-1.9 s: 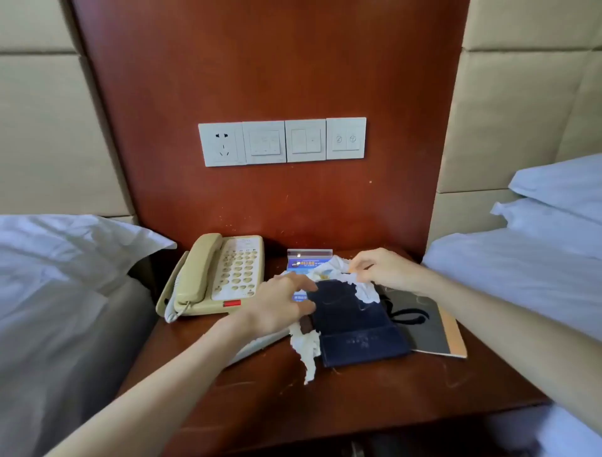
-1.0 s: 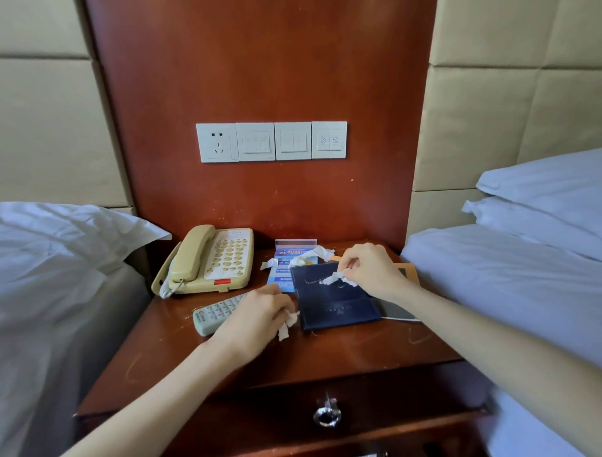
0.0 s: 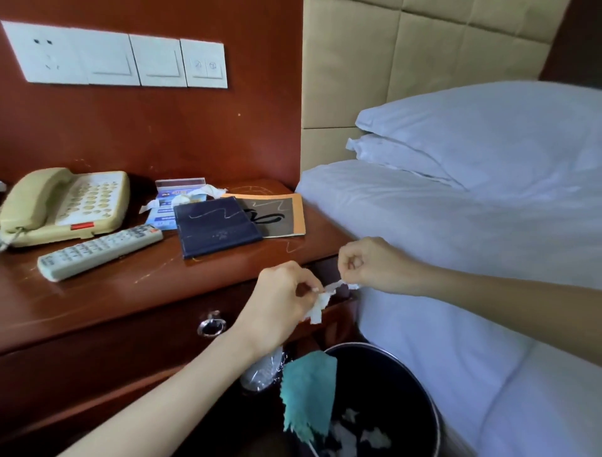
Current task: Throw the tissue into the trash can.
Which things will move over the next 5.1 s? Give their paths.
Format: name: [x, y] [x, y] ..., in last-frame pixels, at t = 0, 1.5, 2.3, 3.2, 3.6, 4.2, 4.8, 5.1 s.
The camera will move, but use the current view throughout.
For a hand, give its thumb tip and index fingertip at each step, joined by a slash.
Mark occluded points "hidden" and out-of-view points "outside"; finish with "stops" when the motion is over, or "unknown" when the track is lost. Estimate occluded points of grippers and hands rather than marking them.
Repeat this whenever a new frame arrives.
small white tissue scrap: [149, 205] [149, 205] [149, 205] hidden hidden [162, 174] [229, 217] [282, 264]
crumpled white tissue: [211, 191] [211, 191] [211, 191] [194, 188] [204, 183] [227, 164] [273, 186] [326, 216]
left hand: [309, 291]/[322, 292] [296, 249]/[305, 246] [154, 206]/[162, 198] [144, 197]/[152, 197] [135, 195]/[147, 192] [152, 169]/[161, 158] [227, 204]/[233, 204] [281, 249]/[287, 250]
right hand: [349, 275]/[345, 280] [333, 258]/[329, 257] [228, 185]/[226, 180] [204, 189]/[199, 185] [202, 180]/[203, 180] [232, 149]/[224, 151] [286, 173]/[274, 176] [331, 204]/[329, 209]

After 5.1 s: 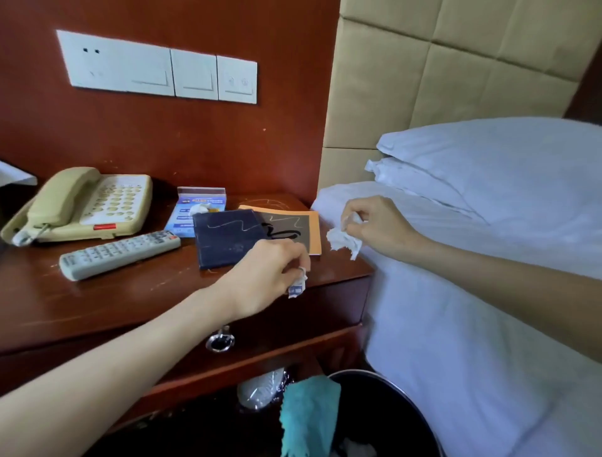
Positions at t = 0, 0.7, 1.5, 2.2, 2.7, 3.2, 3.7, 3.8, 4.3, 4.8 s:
small white tissue scrap: [297, 285] [343, 418] hidden hidden hidden hidden hidden hidden hidden hidden
crumpled white tissue: [344, 239] [369, 394] hidden hidden hidden hidden hidden hidden hidden hidden
small white tissue wad: [198, 209] [198, 209] [198, 209] [198, 209] [206, 208] [215, 207] [224, 205] [234, 215] [347, 318] [380, 417]
left hand: [298, 270]/[304, 271] [333, 399]/[339, 400] [308, 350]/[314, 351] [176, 230]/[184, 226] [162, 246]/[160, 228] [161, 247]/[159, 226] [178, 241]/[180, 229] [194, 249]/[198, 237] [309, 315]/[314, 300] [311, 391]/[312, 384]
right hand: [351, 228]/[348, 233] [375, 374]/[368, 382] [350, 336]/[345, 339] [255, 212]/[253, 218] [191, 203]/[185, 191] [196, 199]/[187, 202] [228, 196]/[217, 199] [239, 202]/[227, 206] [344, 309]/[335, 310] [385, 385]/[374, 394]

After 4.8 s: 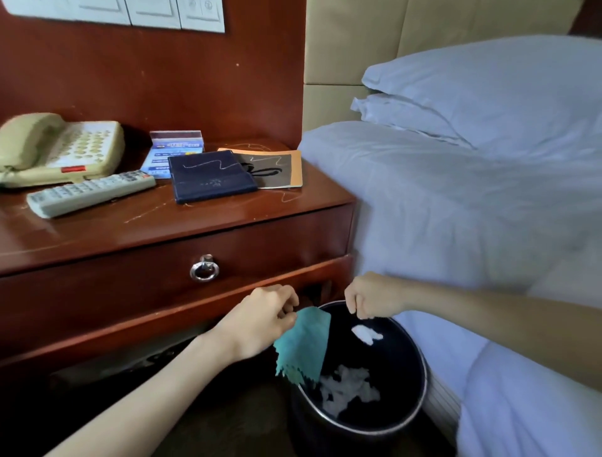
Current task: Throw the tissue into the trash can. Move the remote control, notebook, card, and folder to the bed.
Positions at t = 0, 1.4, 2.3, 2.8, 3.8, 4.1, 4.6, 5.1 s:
gray remote control: [91, 193] [84, 185] outside hidden hidden hidden hidden hidden
left hand: [297, 310]/[298, 306] [81, 204]/[77, 176] outside unknown
right hand: [369, 305]/[359, 314] [142, 166]/[140, 156] outside outside unknown

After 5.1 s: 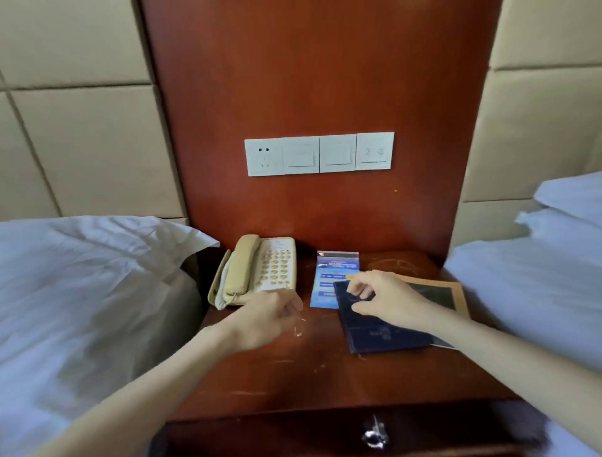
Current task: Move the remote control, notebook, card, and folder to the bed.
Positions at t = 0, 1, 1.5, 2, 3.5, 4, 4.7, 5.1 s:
dark blue folder: [379, 322] [382, 310] [311, 285] [129, 314] outside stops
gray and orange notebook with bow design: [435, 302] [435, 302] [435, 302] [435, 302] [435, 302] [435, 302] [435, 302] [419, 310]
left hand: [296, 316]/[301, 312] [358, 315]/[359, 303] [282, 296]/[278, 282] [97, 326]/[98, 316] outside [160, 315]/[170, 303] [358, 312]/[355, 301] [382, 313]/[373, 307]
right hand: [350, 306]/[347, 293] [398, 322]/[401, 300] [340, 284]/[337, 281] [186, 311]/[178, 306] outside [236, 312]/[230, 308] [434, 309]/[431, 294] [467, 328]/[464, 312]

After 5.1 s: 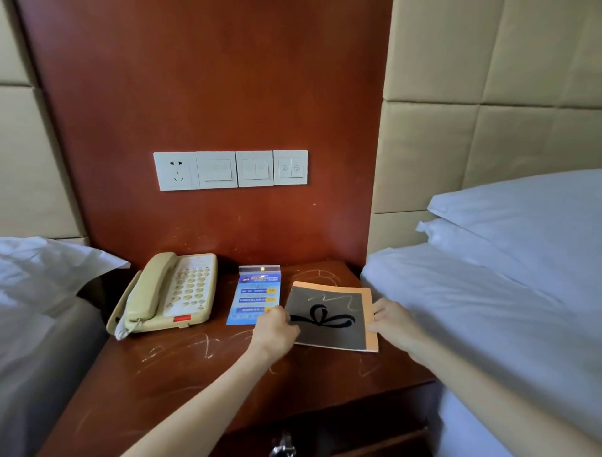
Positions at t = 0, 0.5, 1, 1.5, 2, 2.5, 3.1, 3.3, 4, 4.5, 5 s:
gray and orange notebook with bow design: [329, 317] [328, 316] [331, 309] [252, 302] [14, 354] outside outside outside outside stops
left hand: [295, 324]/[288, 319] [297, 324]/[283, 315] [290, 322]/[294, 312] [202, 334]/[208, 315] outside outside unknown
right hand: [369, 329]/[368, 314] [368, 329]/[369, 316] [372, 327]/[375, 316] [293, 303]/[292, 286] [95, 346]/[77, 330] outside outside outside [189, 322]/[185, 309] [284, 313]/[283, 298] [284, 310]/[279, 300]

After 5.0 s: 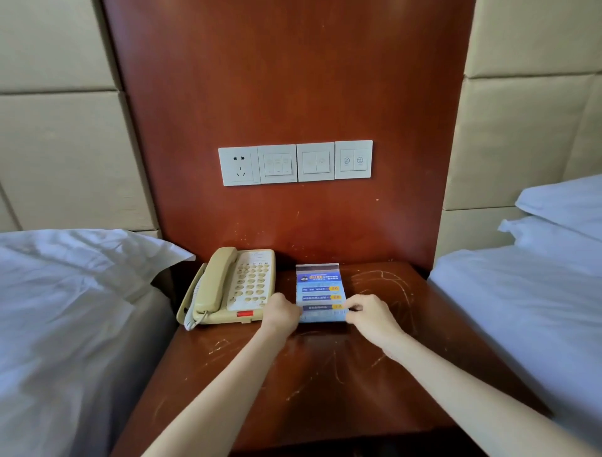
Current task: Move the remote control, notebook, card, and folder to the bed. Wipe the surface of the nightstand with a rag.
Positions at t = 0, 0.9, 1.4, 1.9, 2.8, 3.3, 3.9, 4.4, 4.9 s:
blue information card in acrylic stand: [320, 293] [227, 266] [17, 312] outside outside outside hidden hidden hidden
left hand: [298, 307]/[295, 313] [191, 299]/[185, 290] outside outside outside [166, 336]/[175, 324] [367, 376]/[375, 361] outside outside
right hand: [349, 313]/[342, 302] [263, 282]/[251, 272] [70, 320]/[42, 318] outside outside [236, 333]/[229, 328] [418, 357]/[412, 353] outside outside

